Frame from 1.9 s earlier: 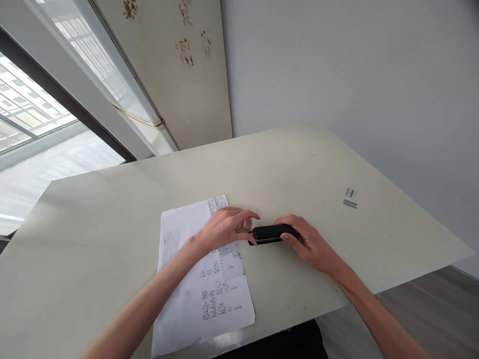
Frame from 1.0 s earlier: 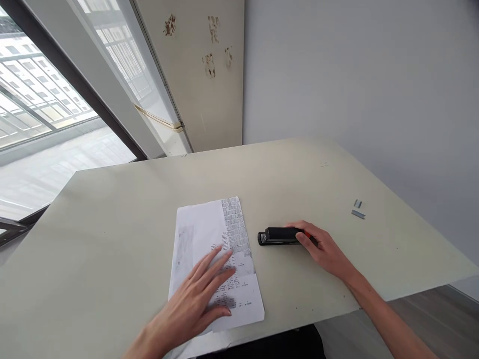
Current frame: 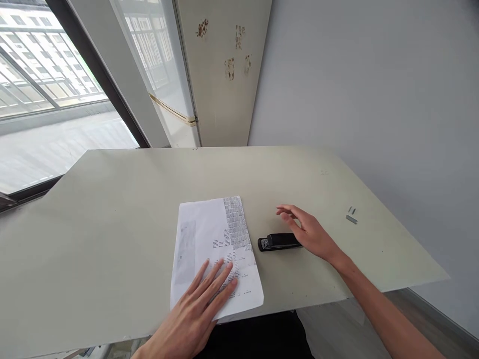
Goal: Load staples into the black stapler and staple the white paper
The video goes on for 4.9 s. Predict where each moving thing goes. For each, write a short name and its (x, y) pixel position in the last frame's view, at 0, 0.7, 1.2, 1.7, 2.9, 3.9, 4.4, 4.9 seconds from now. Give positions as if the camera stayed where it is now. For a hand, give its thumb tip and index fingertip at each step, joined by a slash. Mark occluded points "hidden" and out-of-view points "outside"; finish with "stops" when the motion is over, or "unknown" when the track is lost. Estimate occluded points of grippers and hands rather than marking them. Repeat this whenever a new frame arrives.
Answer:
black stapler: (283, 241) (271, 250) (272, 250) (271, 253) (270, 258) (276, 254) (285, 247) (288, 241)
white paper with handwriting: (216, 255) (225, 258) (227, 260) (229, 261) (234, 262) (227, 260) (217, 249) (217, 247)
left hand: (236, 300)/(264, 277) (266, 332)/(279, 282) (277, 291)/(291, 257) (281, 292)/(293, 258) (285, 294)/(295, 260) (276, 283)/(288, 254) (263, 263)/(275, 237) (260, 260)/(273, 232)
right hand: (307, 211)/(300, 206) (283, 218)/(280, 205) (287, 213)/(283, 204) (284, 218)/(280, 208) (286, 221)/(282, 212) (301, 227)/(293, 217) (315, 247)/(311, 233) (316, 242)/(314, 229)

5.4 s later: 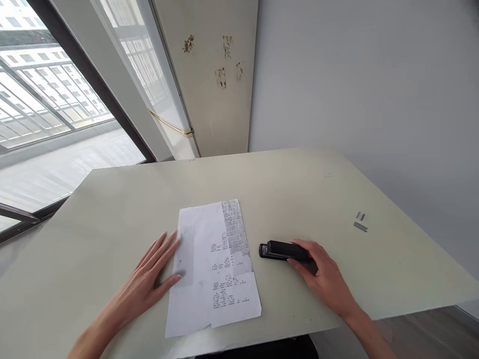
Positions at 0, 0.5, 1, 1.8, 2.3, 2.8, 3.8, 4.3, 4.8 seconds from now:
black stapler: (286, 252) (285, 251) (284, 251) (292, 245) (304, 236) (301, 236) (236, 223) stops
white paper with handwriting: (213, 264) (213, 264) (213, 264) (237, 232) (295, 207) (305, 213) stops
left hand: (204, 270)/(205, 237) (207, 269)/(208, 236) (206, 267)/(206, 237) (231, 240)/(231, 213) (295, 215)/(292, 194) (278, 215)/(283, 205) (232, 210)/(238, 207) (231, 211)/(236, 208) (220, 208)/(227, 203)
right hand: (317, 254)/(315, 239) (317, 254)/(315, 239) (317, 254)/(314, 240) (324, 250)/(322, 241) (336, 245)/(338, 234) (332, 244)/(333, 233) (262, 222)/(263, 214) (274, 209)/(265, 209) (273, 210)/(263, 209)

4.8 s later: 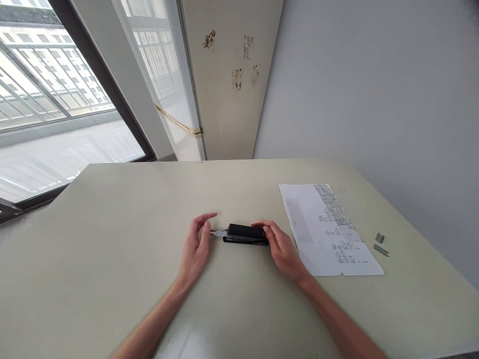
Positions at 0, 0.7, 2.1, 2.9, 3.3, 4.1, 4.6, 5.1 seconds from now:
black stapler: (246, 234) (240, 252) (252, 238) (221, 202) (212, 198) (215, 192) stops
silver staple strip: hidden hidden (213, 250) (202, 245) (200, 242) (237, 247) (364, 224) (366, 233)
left hand: (233, 217)/(239, 212) (234, 220)/(248, 217) (260, 239)/(260, 220) (230, 219)/(240, 217) (224, 216)/(239, 208) (232, 217)/(251, 218) (231, 215)/(245, 213) (230, 216)/(242, 213)
right hand: (291, 223)/(278, 221) (284, 252)/(268, 255) (293, 241)/(286, 238) (251, 199)/(255, 193) (245, 196)/(246, 187) (266, 239)/(264, 235) (393, 226)/(394, 222) (388, 238)/(385, 229)

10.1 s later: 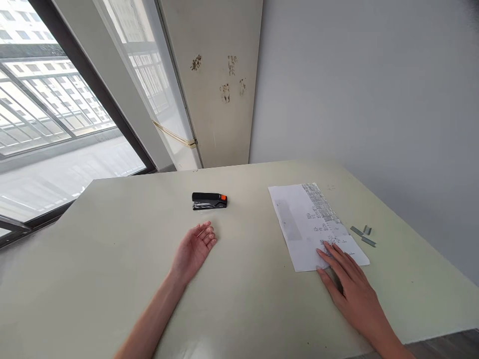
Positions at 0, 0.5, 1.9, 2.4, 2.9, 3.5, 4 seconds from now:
white paper with handwriting: (314, 225) (314, 225) (314, 225) (313, 221) (260, 259) (252, 271) (229, 283)
left hand: (227, 221)/(232, 219) (228, 221)/(233, 220) (225, 219)/(230, 214) (226, 219)/(230, 216) (255, 242)/(259, 232) (259, 249)/(263, 234) (260, 255)/(263, 228)
right hand: (345, 269)/(343, 245) (346, 269)/(343, 245) (388, 248)/(388, 233) (343, 258)/(342, 234) (303, 320)/(302, 281) (314, 318)/(310, 284) (316, 316)/(310, 283)

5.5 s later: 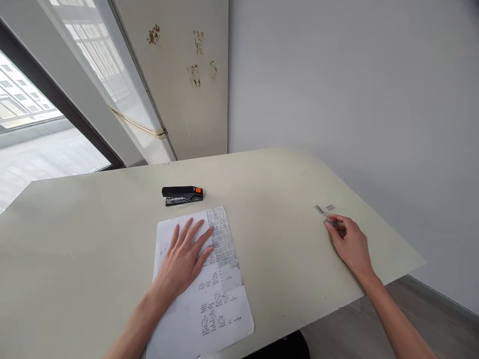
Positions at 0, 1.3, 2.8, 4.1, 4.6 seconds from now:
black stapler: (183, 194) (180, 195) (291, 243) (273, 238) (271, 236)
silver staple strip: (330, 219) (255, 244) (250, 238) (180, 209) (183, 209)
left hand: (236, 245)/(241, 225) (208, 191)/(206, 182) (277, 232)/(271, 231) (212, 198)/(208, 200) (283, 238)/(280, 230)
right hand: (352, 218)/(353, 214) (284, 238)/(281, 235) (320, 241)/(315, 231) (301, 234)/(297, 223) (295, 236)/(292, 224)

